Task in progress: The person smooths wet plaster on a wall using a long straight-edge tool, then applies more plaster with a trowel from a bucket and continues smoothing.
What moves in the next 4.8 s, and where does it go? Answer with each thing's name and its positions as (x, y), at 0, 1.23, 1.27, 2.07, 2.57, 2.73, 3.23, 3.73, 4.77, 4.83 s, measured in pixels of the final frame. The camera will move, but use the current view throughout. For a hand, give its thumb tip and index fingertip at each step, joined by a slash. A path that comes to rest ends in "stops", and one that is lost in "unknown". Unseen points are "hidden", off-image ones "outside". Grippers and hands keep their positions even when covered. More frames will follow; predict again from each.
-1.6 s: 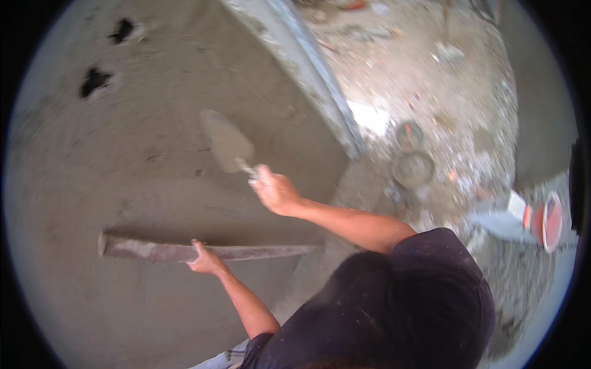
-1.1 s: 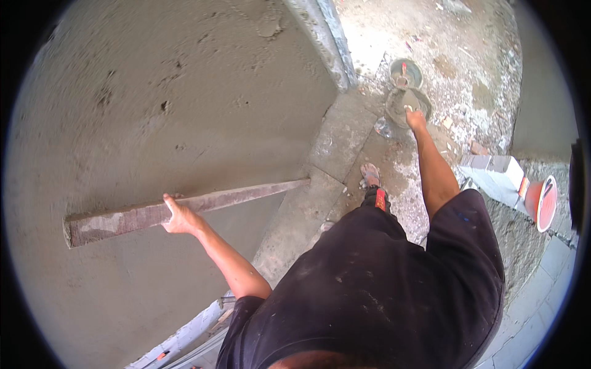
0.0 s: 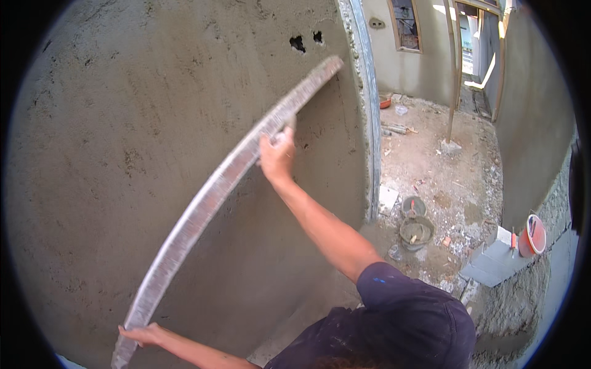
long metal straight-edge: (207, 200) (198, 140) (211, 158) (159, 113) (250, 203) (265, 221) (189, 156) (242, 201) (289, 237) (286, 231)
left hand: (116, 325)/(129, 324) (128, 267)/(106, 268) (136, 274)/(115, 274) (88, 252)/(68, 255) (146, 309)/(139, 333) (157, 317)/(150, 334) (107, 300)/(115, 324) (143, 315)/(139, 333) (193, 342)/(194, 340) (182, 339)/(183, 338)
right hand: (264, 135)/(294, 120) (281, 60)/(296, 60) (286, 75)/(300, 73) (268, 5)/(293, 4) (310, 134)/(319, 131) (317, 165)/(323, 165) (276, 65)/(294, 63) (305, 114)/(312, 113) (323, 182)/(337, 167) (321, 170)/(333, 156)

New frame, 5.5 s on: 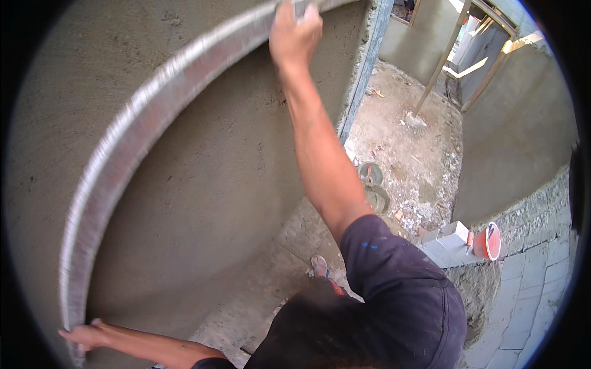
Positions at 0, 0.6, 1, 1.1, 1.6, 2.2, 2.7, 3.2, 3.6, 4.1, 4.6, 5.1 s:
long metal straight-edge: (131, 137) (223, 223) (231, 282) (231, 280) (243, 280) (232, 267) (232, 257) (223, 242) (214, 244) (222, 254) (210, 255) (220, 253)
wooden-handled trowel: (370, 205) (370, 205) (370, 205) (370, 205) (370, 205) (381, 203) (370, 203) (395, 217) (322, 169) (373, 207) (372, 205) (319, 192)
left hand: (62, 324)/(79, 339) (119, 325)/(122, 340) outside/(103, 362) outside/(104, 363) (136, 353)/(129, 364) (125, 264)/(111, 289) (119, 224)/(104, 251) (106, 173)/(90, 212) (97, 179)/(80, 216) (96, 165)/(71, 186) (78, 167)/(58, 190) (92, 169)/(67, 183)
right hand: (287, 4)/(296, 9) (285, 161)/(288, 158) (279, 237)/(278, 235) (279, 240)/(279, 238) (369, 215)/(372, 220) (381, 216)/(381, 219) (368, 221)/(369, 224) (378, 231)/(379, 234) (310, 192)/(313, 193) (369, 217)/(369, 220) (364, 226)/(363, 229) (310, 214)/(312, 216)

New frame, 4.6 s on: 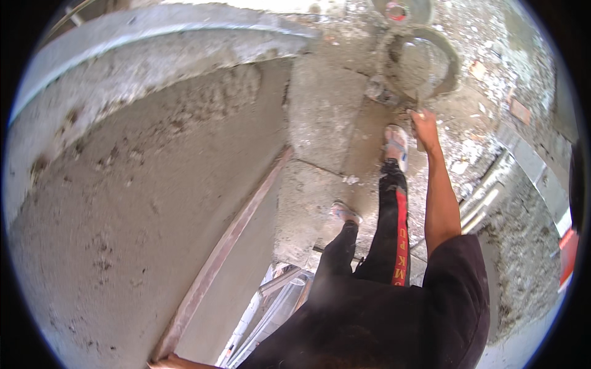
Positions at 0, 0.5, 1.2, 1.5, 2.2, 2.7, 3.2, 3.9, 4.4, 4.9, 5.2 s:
long metal straight-edge: (226, 244) (231, 241) (239, 234) (234, 233) (199, 282) (231, 244) (233, 238) (184, 324) (184, 313) (228, 237) (231, 242)
wooden-handled trowel: (416, 76) (293, 97) (403, 69) (411, 66) (178, 167) (440, 73) (404, 74) (466, 236) hidden (443, 75) (400, 74)
left hand: (149, 367)/(152, 363) outside/(152, 366) (147, 354)/(153, 353) (150, 356)/(157, 355) (148, 350)/(159, 343) (155, 365)/(158, 359) (151, 363)/(153, 357) (150, 352)/(155, 346) (147, 343)/(153, 337) (145, 351)/(152, 346) (138, 352)/(143, 348)
right hand: (409, 114)/(410, 115) (301, 133)/(307, 133) (408, 93)/(412, 89) (410, 99)/(414, 97) (208, 199)/(216, 193) (435, 92)/(437, 93) (408, 112)/(412, 115) (423, 204)/(424, 201) (106, 336)/(102, 331) (440, 94)/(440, 96) (398, 92)/(405, 94)

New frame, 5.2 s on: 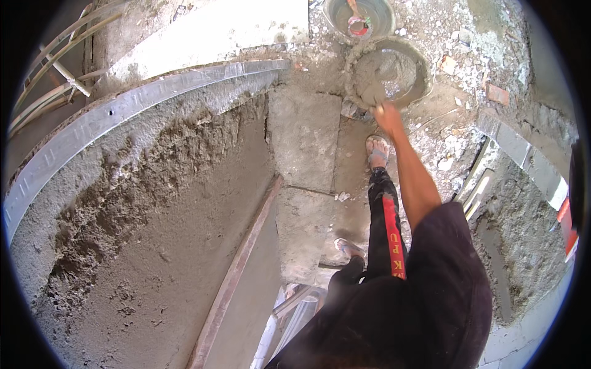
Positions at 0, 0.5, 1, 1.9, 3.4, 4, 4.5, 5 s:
long metal straight-edge: (235, 270) (217, 305) (197, 349) (209, 342) (163, 356) (168, 340) (218, 298) (179, 355)
wooden-handled trowel: (374, 92) (398, 66) (262, 185) (410, 87) (382, 102) stops
left hand: outside outside (169, 368)/(173, 361) outside (222, 362)/(231, 352) (227, 358)/(230, 350) (245, 331)/(246, 324) (231, 358)/(234, 361)
right hand: (375, 109)/(383, 109) (397, 141)/(392, 136) (214, 312)/(237, 296) (413, 141)/(414, 145) outside/(105, 364) (120, 364)/(108, 355) (174, 297)/(174, 287) outside

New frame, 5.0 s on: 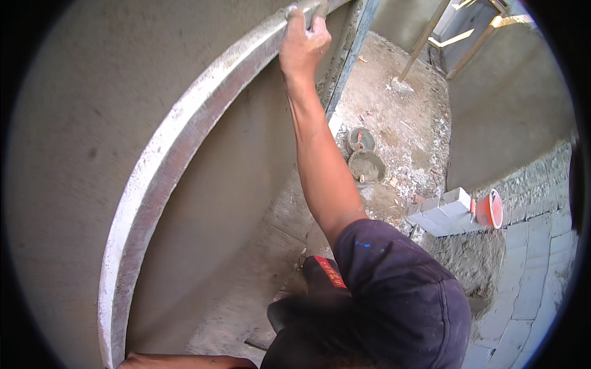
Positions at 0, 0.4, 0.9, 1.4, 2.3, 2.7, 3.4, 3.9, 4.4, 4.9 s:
long metal straight-edge: (166, 161) (227, 204) (219, 209) (184, 197) (247, 233) (238, 215) (81, 113) hidden (191, 211) (239, 230)
left hand: outside (153, 344)/(152, 354) (151, 329)/(151, 337) (132, 338)/(140, 355) (191, 316)/(191, 318) (173, 326)/(173, 329) unknown
right hand: (296, 7)/(315, 6) (284, 123)/(297, 111) (276, 134)/(282, 127) (280, 112)/(293, 99) (280, 182)/(284, 176) (281, 155)/(291, 145) (296, 6)/(311, 5) outside (288, 70)/(309, 57) (280, 167)/(288, 157)

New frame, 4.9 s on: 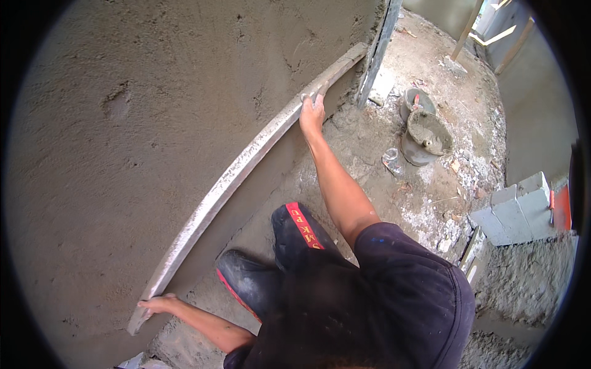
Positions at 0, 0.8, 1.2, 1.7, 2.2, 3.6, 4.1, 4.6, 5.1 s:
long metal straight-edge: (226, 187) (241, 209) (242, 218) (236, 191) (109, 60) hidden hidden hidden hidden
left hand: (136, 301)/(146, 315) (149, 316)/(154, 310) (158, 312)/(162, 303) (140, 311)/(148, 317) unknown
right hand: (306, 96)/(321, 87) (301, 139)/(305, 139) (303, 149)/(309, 146) (310, 113)/(311, 116) outside outside (478, 214)/(472, 216) (491, 244)/(488, 248) (468, 188)/(465, 194)

